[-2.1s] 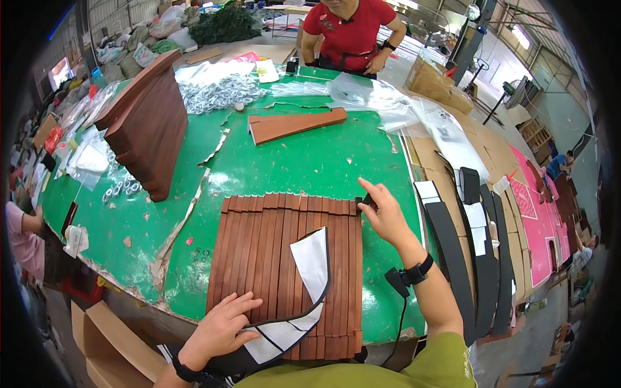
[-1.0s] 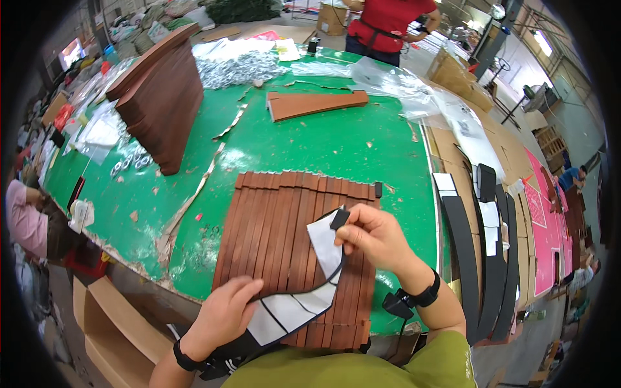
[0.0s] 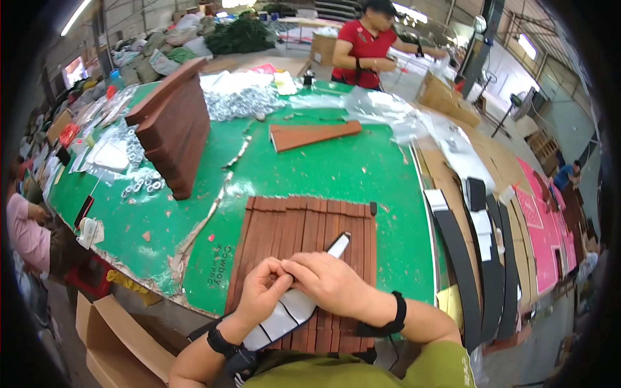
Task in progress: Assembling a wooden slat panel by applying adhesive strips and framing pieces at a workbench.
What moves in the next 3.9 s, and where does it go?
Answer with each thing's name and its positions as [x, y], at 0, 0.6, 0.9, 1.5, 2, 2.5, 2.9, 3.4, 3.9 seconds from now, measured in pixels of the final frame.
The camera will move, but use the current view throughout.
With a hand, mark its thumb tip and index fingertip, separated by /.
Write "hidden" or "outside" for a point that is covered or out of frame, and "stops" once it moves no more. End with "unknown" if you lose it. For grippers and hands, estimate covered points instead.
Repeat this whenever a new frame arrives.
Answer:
long white backing strip with black foam pads: [286, 315] [304, 327] [304, 326] [305, 327] [306, 328] [298, 317] [275, 298] [300, 280] [319, 274]
small black foam pad: [340, 237] [372, 212] stops
left hand: [291, 276]/[288, 273] [324, 327]/[333, 295] [321, 324]/[329, 299] unknown
right hand: [298, 284]/[288, 262] [367, 223]/[366, 206] [369, 224]/[369, 206] [369, 221]/[367, 205] [368, 222]/[366, 206] [370, 220]/[368, 202] [369, 229]/[368, 209] [339, 254]/[337, 223] [306, 297]/[308, 276]

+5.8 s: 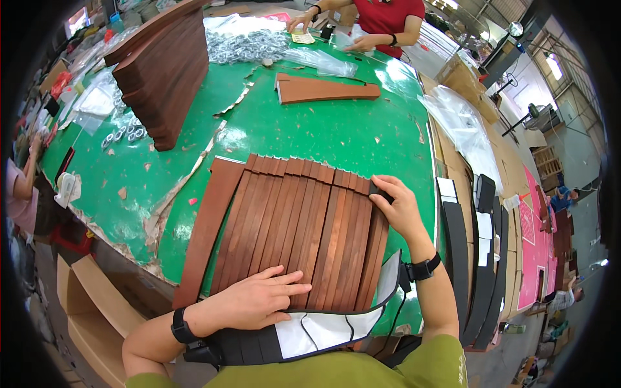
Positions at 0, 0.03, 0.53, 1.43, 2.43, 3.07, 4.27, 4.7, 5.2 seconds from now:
long white backing strip with black foam pads: [306, 333] [306, 333] [256, 302] [250, 276] [223, 334] hidden [129, 341] [174, 333] [187, 338]
small black foam pad: hidden hidden hidden hidden hidden [362, 167] [393, 247] [373, 223] [380, 186]
left hand: [287, 321]/[273, 311] [287, 322]/[273, 312] [224, 296]/[215, 297] [247, 257]/[248, 270] [226, 345]/[236, 351] [200, 319]/[203, 327] [107, 344]/[111, 356] [157, 307]/[159, 306] [193, 306]/[180, 303]
right hand: [372, 197]/[373, 178] [372, 197]/[373, 177] [378, 200]/[379, 175] [251, 310]/[246, 299] [372, 229]/[377, 212] [337, 178]/[353, 160] [387, 259]/[389, 241] [368, 234]/[372, 215] [376, 194]/[378, 174]

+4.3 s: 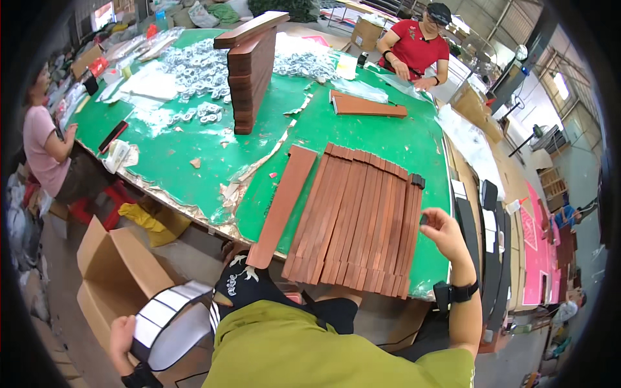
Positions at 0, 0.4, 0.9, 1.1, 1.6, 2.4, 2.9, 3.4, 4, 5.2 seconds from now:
long white backing strip with black foam pads: [160, 315] [227, 300] [252, 296] [258, 300] [260, 295] [259, 293] [234, 222] [310, 208] [303, 211] [324, 239]
tapered reddish-brown wooden slat: [282, 206] [282, 206] [293, 196] [299, 201] [303, 199] [303, 201] [323, 156] stops
small black foam pad: [424, 219] [410, 203] [410, 180] [407, 180] [406, 179] [405, 181] [407, 178] stops
left hand: [133, 316]/[135, 330] [216, 271]/[216, 272] [264, 264]/[248, 263] [277, 278]/[258, 265] [281, 277]/[263, 267] [279, 277]/[264, 269] [213, 195]/[211, 204] [331, 177]/[323, 184] [318, 202]/[320, 205] [320, 245]/[313, 239]
right hand: [421, 227]/[421, 215] [406, 210]/[408, 197] [408, 186]/[409, 172] [406, 187]/[406, 173] [406, 187]/[405, 172] [405, 188]/[405, 172] [402, 190]/[399, 174] [333, 223]/[329, 206] [326, 226]/[323, 212] [400, 185]/[401, 173]

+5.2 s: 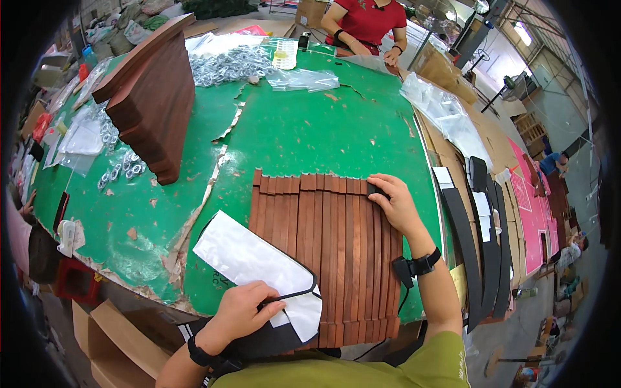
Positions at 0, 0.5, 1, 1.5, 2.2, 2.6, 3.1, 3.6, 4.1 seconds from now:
long white backing strip with black foam pads: [286, 296] [286, 296] [286, 297] [288, 294] [254, 275] [254, 271] [257, 273] stops
left hand: [283, 306]/[274, 298] [282, 306]/[273, 299] [282, 306]/[273, 299] [283, 306]/[274, 299] [248, 263]/[243, 271] [244, 273]/[245, 281] [246, 267]/[256, 277] [240, 269]/[234, 272] [242, 278]/[243, 275]
right hand: [371, 197]/[371, 180] [370, 198]/[371, 180] [369, 198]/[370, 181] [371, 198]/[366, 178] [296, 308]/[283, 297] [276, 315]/[272, 305] [280, 312]/[266, 294] [355, 212]/[360, 192] [366, 196]/[362, 176]

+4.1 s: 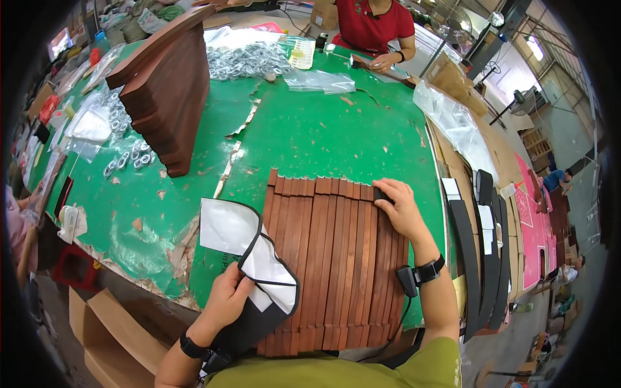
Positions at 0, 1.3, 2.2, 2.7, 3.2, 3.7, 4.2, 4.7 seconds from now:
long white backing strip with black foam pads: [267, 276] [253, 268] [259, 276] [270, 289] [272, 289] [270, 291] [264, 288] [254, 277]
small black foam pad: hidden hidden [369, 229] [370, 192] [371, 192] [371, 193] [374, 191] [370, 209]
left hand: [250, 276]/[251, 274] [233, 268]/[226, 278] [237, 273]/[230, 281] [258, 289]/[252, 291] [257, 291]/[252, 292] [256, 291]/[252, 293] [246, 286]/[243, 289] [234, 269]/[228, 279]
right hand: [377, 202]/[375, 182] [374, 220]/[368, 199] [351, 238]/[360, 219] [370, 202]/[367, 179] [371, 202]/[367, 180] [370, 202]/[367, 181] [375, 200]/[371, 176] [301, 308]/[283, 300]

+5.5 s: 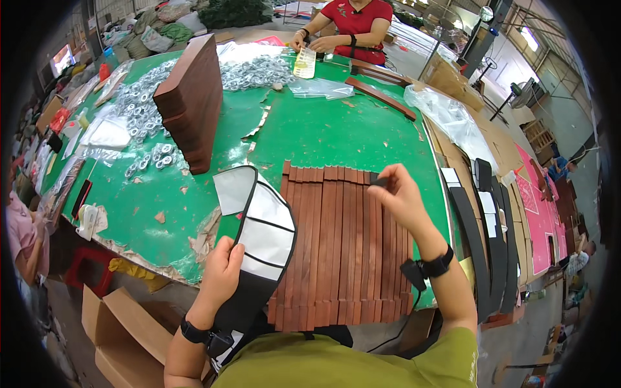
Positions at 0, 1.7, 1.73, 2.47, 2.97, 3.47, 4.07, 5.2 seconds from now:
long white backing strip with black foam pads: [262, 238] [260, 232] [257, 231] [276, 232] [287, 227] [255, 206] [262, 209] [262, 209]
small black foam pad: hidden hidden hidden hidden hidden [388, 178] [368, 183] [364, 183]
left hand: [241, 244]/[235, 256] [242, 241]/[234, 244] [237, 237]/[229, 242] [254, 250]/[257, 260] [253, 248]/[262, 263] [224, 220]/[212, 198] [331, 312]/[344, 283] [332, 311]/[343, 283]
right hand: [371, 192]/[378, 180] [380, 188]/[376, 167] [379, 192]/[374, 170] [282, 281]/[283, 258] [270, 283]/[264, 268] [382, 188]/[387, 166] [366, 192]/[365, 172] [364, 194]/[363, 170]

